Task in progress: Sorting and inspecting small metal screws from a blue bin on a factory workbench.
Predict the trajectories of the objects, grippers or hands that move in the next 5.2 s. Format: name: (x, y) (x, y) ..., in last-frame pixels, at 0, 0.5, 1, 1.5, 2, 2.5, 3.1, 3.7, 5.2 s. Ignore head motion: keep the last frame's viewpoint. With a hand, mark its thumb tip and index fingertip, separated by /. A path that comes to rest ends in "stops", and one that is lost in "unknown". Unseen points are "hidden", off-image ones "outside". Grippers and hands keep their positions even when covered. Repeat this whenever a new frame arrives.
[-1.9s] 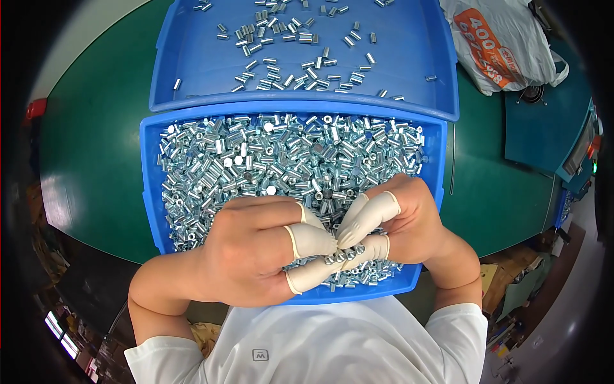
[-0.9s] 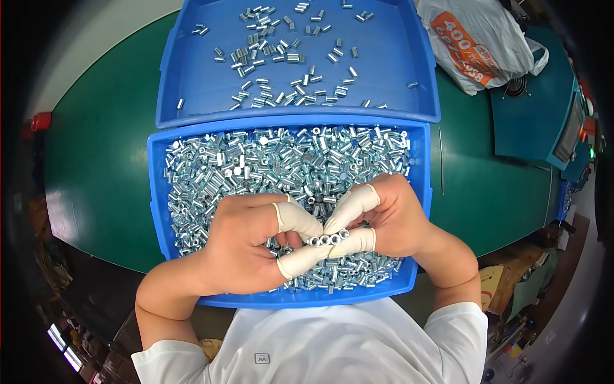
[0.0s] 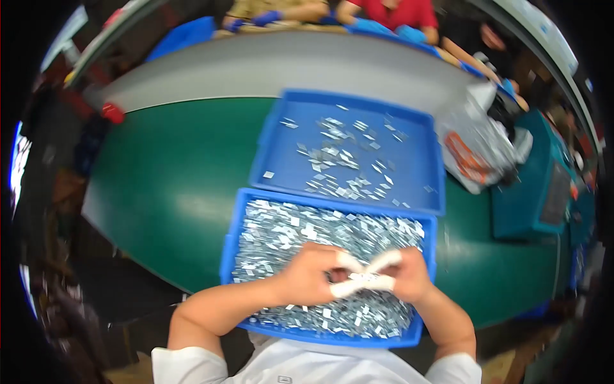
bunch of small silver threaded sleeves: (365, 277) (382, 251) hidden hidden hidden hidden hidden hidden hidden
left hand: (360, 283)/(361, 272) (368, 261)/(367, 254) (325, 185)/(327, 175) (311, 210)/(312, 194) (318, 294)/(333, 271) (320, 296)/(336, 277) (306, 280)/(321, 256) (308, 278)/(323, 251) (304, 273)/(329, 260)
right hand: (365, 281)/(365, 272) (385, 253)/(390, 243) (415, 186)/(417, 178) (406, 232)/(408, 221) (375, 290)/(375, 266) (377, 288)/(381, 268) (381, 271)/(386, 251) (379, 273)/(383, 256) (377, 269)/(375, 259)

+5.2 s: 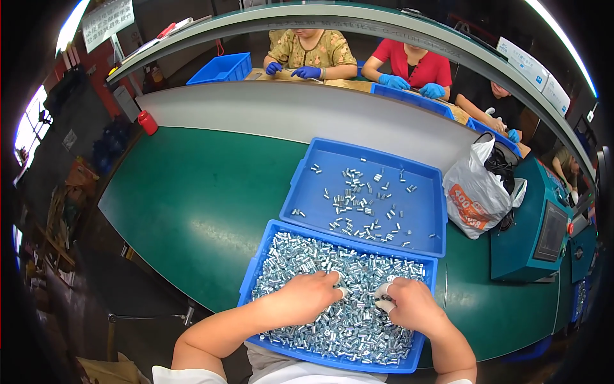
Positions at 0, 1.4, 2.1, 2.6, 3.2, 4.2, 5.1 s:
left hand: (315, 301)/(339, 292) (323, 301)/(330, 294) (342, 295)/(345, 290) (348, 302)/(347, 294) (355, 299)/(356, 291) (356, 300)/(358, 291) (357, 305)/(360, 295)
right hand: (382, 303)/(381, 294) (378, 300)/(374, 292) (380, 300)/(376, 294) (379, 301)/(377, 296) (377, 294)/(373, 280) (374, 296)/(371, 288) (367, 301)/(364, 292)

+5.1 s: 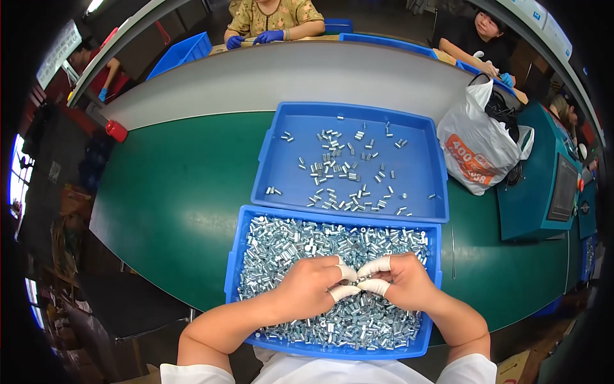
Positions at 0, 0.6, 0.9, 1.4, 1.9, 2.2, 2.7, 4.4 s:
bunch of small silver threaded sleeves: (360, 279) (368, 274) stops
left hand: (352, 290)/(353, 278) (356, 286)/(363, 273) (361, 282)/(370, 266) (364, 281)/(368, 256) (362, 285)/(370, 263) (359, 280)/(369, 261) stops
right hand: (362, 283)/(358, 273) (367, 279)/(360, 273) (371, 270)/(365, 265) (369, 275)/(368, 265) (369, 276)/(366, 266) (370, 275)/(367, 264) (366, 279)/(365, 269) (373, 274)/(374, 263)

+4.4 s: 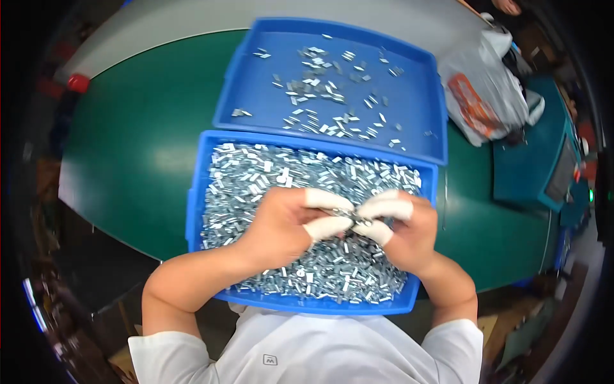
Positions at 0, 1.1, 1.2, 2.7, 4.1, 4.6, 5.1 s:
bunch of small silver threaded sleeves: (355, 218) (343, 234) (343, 233) (353, 252) (355, 257) (356, 255) (346, 252)
left hand: (342, 224)/(352, 207) (331, 241)/(338, 224) (332, 241)/(338, 225) (339, 260)/(340, 245) (340, 263)/(343, 245) (340, 261)/(344, 243) (334, 260)/(339, 243)
right hand: (360, 222)/(363, 209) (351, 237)/(346, 224) (351, 237)/(347, 224) (357, 263)/(356, 241) (358, 264)/(359, 247) (361, 260)/(358, 245) (355, 256)/(349, 242)

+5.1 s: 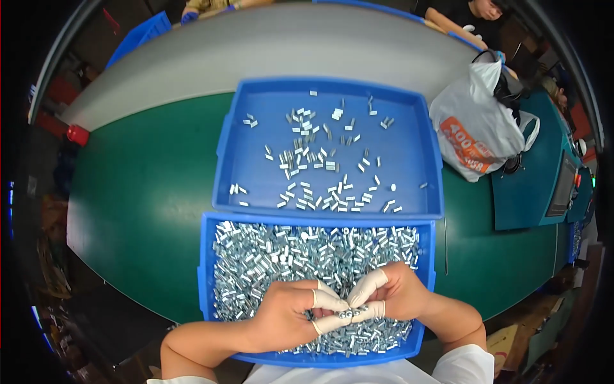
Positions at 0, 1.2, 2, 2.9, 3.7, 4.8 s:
bunch of small silver threaded sleeves: (351, 312) (342, 302) (347, 301) stops
left hand: (340, 320)/(344, 306) (336, 309)/(340, 296) stops
right hand: (360, 315)/(354, 303) (351, 306)/(343, 294) (355, 305)/(349, 294) stops

